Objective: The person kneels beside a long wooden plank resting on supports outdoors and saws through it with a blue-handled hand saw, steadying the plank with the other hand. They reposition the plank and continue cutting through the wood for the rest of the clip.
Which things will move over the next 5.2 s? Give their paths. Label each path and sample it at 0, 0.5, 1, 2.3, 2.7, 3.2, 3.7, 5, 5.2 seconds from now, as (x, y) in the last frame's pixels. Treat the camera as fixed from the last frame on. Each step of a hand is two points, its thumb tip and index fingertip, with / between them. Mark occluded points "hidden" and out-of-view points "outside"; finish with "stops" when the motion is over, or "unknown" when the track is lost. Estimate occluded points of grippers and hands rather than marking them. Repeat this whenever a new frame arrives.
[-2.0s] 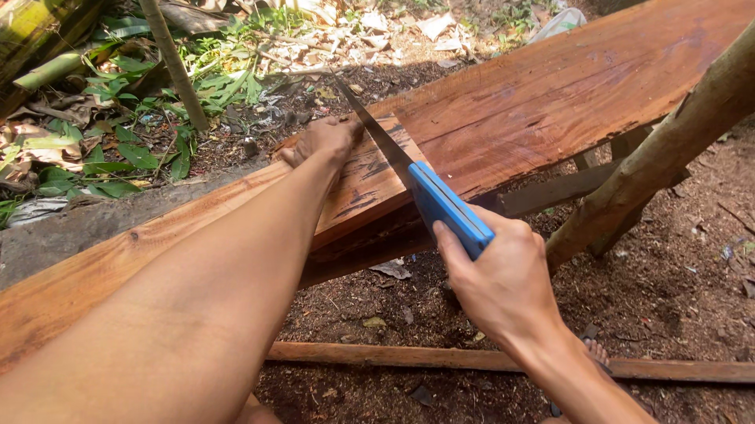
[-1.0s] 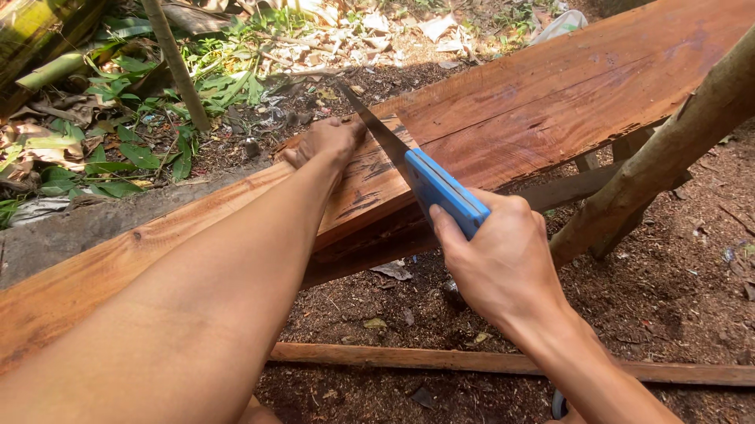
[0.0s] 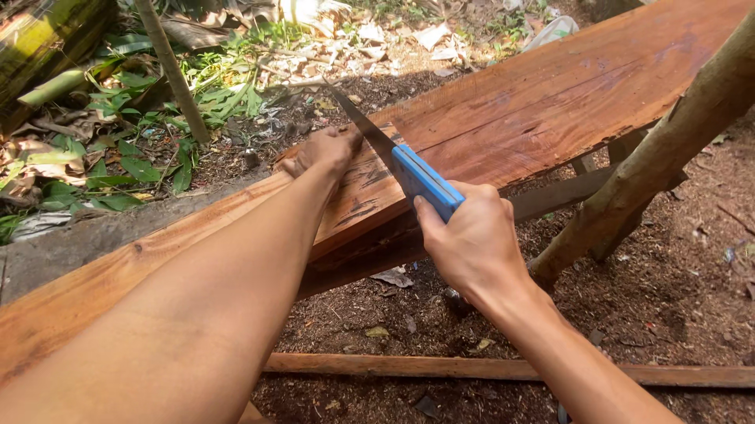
blue-handled hand saw: (403, 165) (411, 175) (422, 189) (425, 193) (436, 203) (418, 183) (407, 178) (430, 207) (434, 198)
right hand: (421, 199)/(425, 219) (429, 212)/(432, 226) (440, 229)/(444, 235) (445, 238)/(444, 239) (454, 246)/(455, 241) (439, 227)/(440, 233) (429, 224)/(428, 220) (449, 252)/(451, 242) (449, 240)/(452, 237)

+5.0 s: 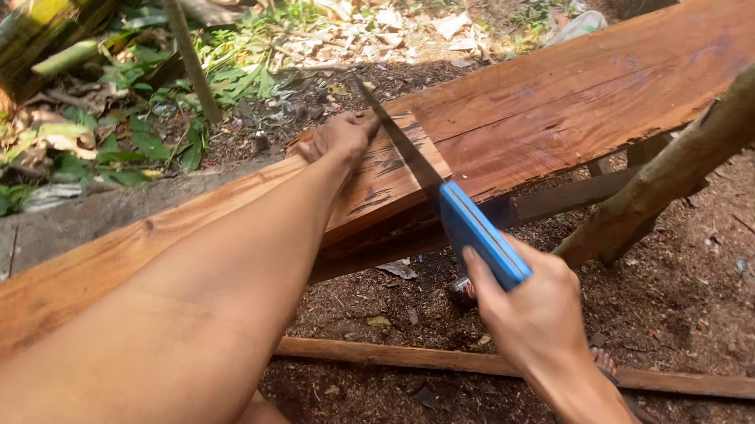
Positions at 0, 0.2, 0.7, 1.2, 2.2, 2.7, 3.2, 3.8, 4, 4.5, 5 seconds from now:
blue-handled hand saw: (448, 201) (453, 192) (461, 217) (465, 226) (453, 198) (477, 184) (449, 191) (449, 192) (447, 194) (471, 226) (470, 223)
long light-brown wooden plank: (189, 219) (191, 214) (194, 219) (191, 221) (192, 223) (219, 240) (206, 241) (203, 232) (198, 225) (189, 212) (186, 201)
left hand: (380, 118)/(361, 133) (380, 116)/(364, 133) (380, 118)/(363, 135) (376, 121)/(360, 138) (373, 125)/(360, 142) (433, 182)/(426, 186) (371, 224)/(339, 134) (383, 173)/(349, 136) (382, 123)/(359, 125) (382, 113)/(363, 134) (379, 113)/(362, 120)
right hand: (467, 249)/(469, 239) (467, 237)/(469, 234) (481, 264)/(483, 248) (486, 278)/(491, 254) (478, 254)/(483, 229) (496, 238)/(502, 218) (470, 239)/(478, 223) (472, 240)/(475, 229) (466, 241)/(468, 227) (498, 284)/(499, 262) (492, 278)/(493, 267)

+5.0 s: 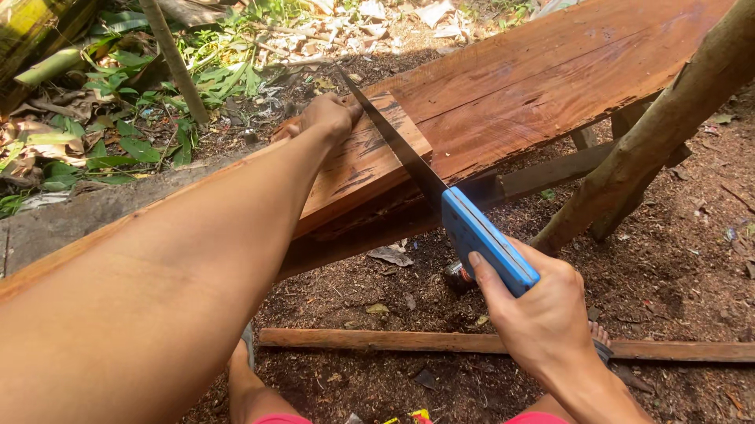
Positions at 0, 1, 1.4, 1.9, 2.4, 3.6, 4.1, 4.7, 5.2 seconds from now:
blue-handled hand saw: (449, 204) (447, 199) (422, 170) (430, 171) (432, 182) (448, 196) (457, 211) (464, 215) (459, 219)
long light-brown wooden plank: (175, 200) (180, 176) (177, 185) (179, 186) (176, 187) (180, 184) (182, 192) stops
right hand: (472, 255)/(474, 246) (469, 248)/(475, 212) (445, 215)/(447, 185) (450, 211)/(450, 183) (454, 227)/(455, 192) (473, 243)/(476, 209) (484, 263)/(489, 224) stops

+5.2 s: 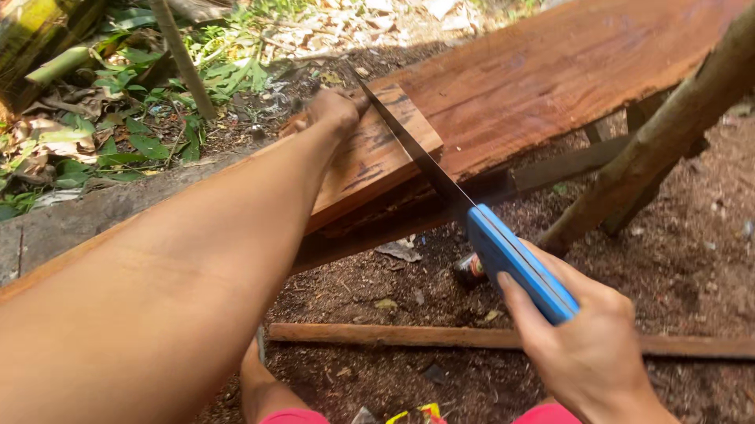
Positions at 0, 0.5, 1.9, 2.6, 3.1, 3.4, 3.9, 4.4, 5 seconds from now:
blue-handled hand saw: (472, 218) (450, 181) (427, 155) (420, 140) (416, 143) (450, 172) (427, 154) (424, 141) (453, 182)
left hand: (372, 98)/(356, 107) (373, 101)/(358, 110) (386, 139)/(344, 103) (383, 166)/(347, 93) (361, 101)/(330, 96) (359, 102)/(328, 93) (370, 102)/(323, 90) (379, 117)/(328, 90) (381, 118)/(329, 95)
right hand: (500, 269)/(507, 228) (477, 235)/(480, 202) (448, 193)/(448, 173) (439, 178)/(445, 146) (441, 184)/(440, 173) (480, 218)/(476, 213) (452, 194)/(454, 199) (448, 186)/(450, 197) (479, 228)/(480, 209)

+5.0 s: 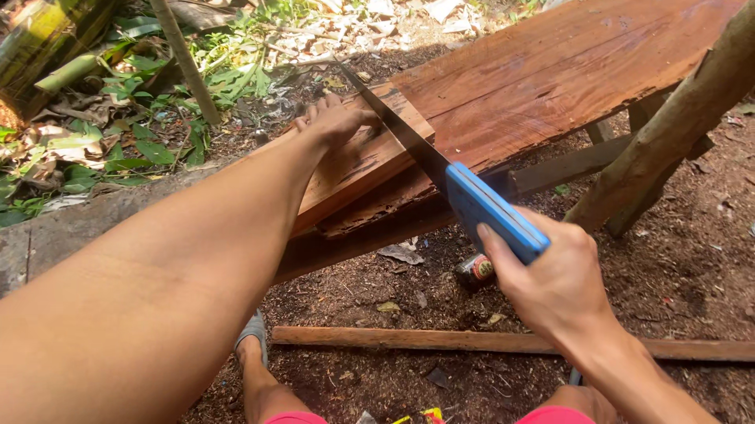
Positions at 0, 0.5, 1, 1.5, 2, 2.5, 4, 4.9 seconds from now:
blue-handled hand saw: (454, 180) (459, 178) (427, 149) (427, 145) (431, 138) (426, 142) (424, 123) (450, 136)
long light-brown wooden plank: (193, 186) (196, 187) (196, 187) (195, 185) (195, 188) (197, 201) (197, 191) (204, 189)
left hand: (382, 118)/(330, 97) (386, 124)/(332, 96) (382, 124)/(327, 93) (383, 127)/(328, 96) (382, 124)/(327, 92) (381, 178)/(341, 100) (362, 181)/(350, 125) (360, 182)/(350, 116)
right hand: (482, 225)/(483, 207) (483, 220)/(481, 212) (455, 194)/(459, 198) (453, 190)/(457, 197) (456, 184)/(461, 200) (448, 182)/(457, 192) (444, 158)/(450, 165) (469, 187)/(468, 155)

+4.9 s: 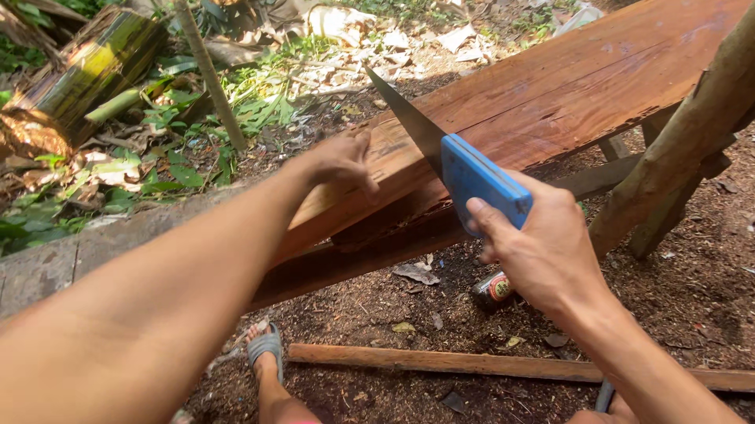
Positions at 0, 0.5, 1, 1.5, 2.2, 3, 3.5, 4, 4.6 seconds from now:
blue-handled hand saw: (451, 157) (452, 160) (457, 147) (445, 175) (432, 183) (415, 154) (424, 168) (436, 186) (442, 191)
long light-brown wooden plank: (228, 206) (214, 237) (218, 241) (210, 226) (218, 209) (213, 204) (217, 206) (217, 214) (214, 216)
left hand: (371, 201)/(363, 140) (403, 194)/(367, 130) (399, 141)/(378, 130) (386, 156)/(358, 137) (374, 122)/(359, 141) (377, 122)/(362, 137) (372, 125)/(360, 142) stops
right hand: (469, 204)/(468, 174) (468, 195)/(472, 173) (479, 189)/(484, 160) (465, 215)/(465, 202) (454, 219)/(453, 204) (434, 186)/(439, 199) (444, 204)/(442, 202) (457, 223)/(455, 203) (463, 230)/(459, 203)

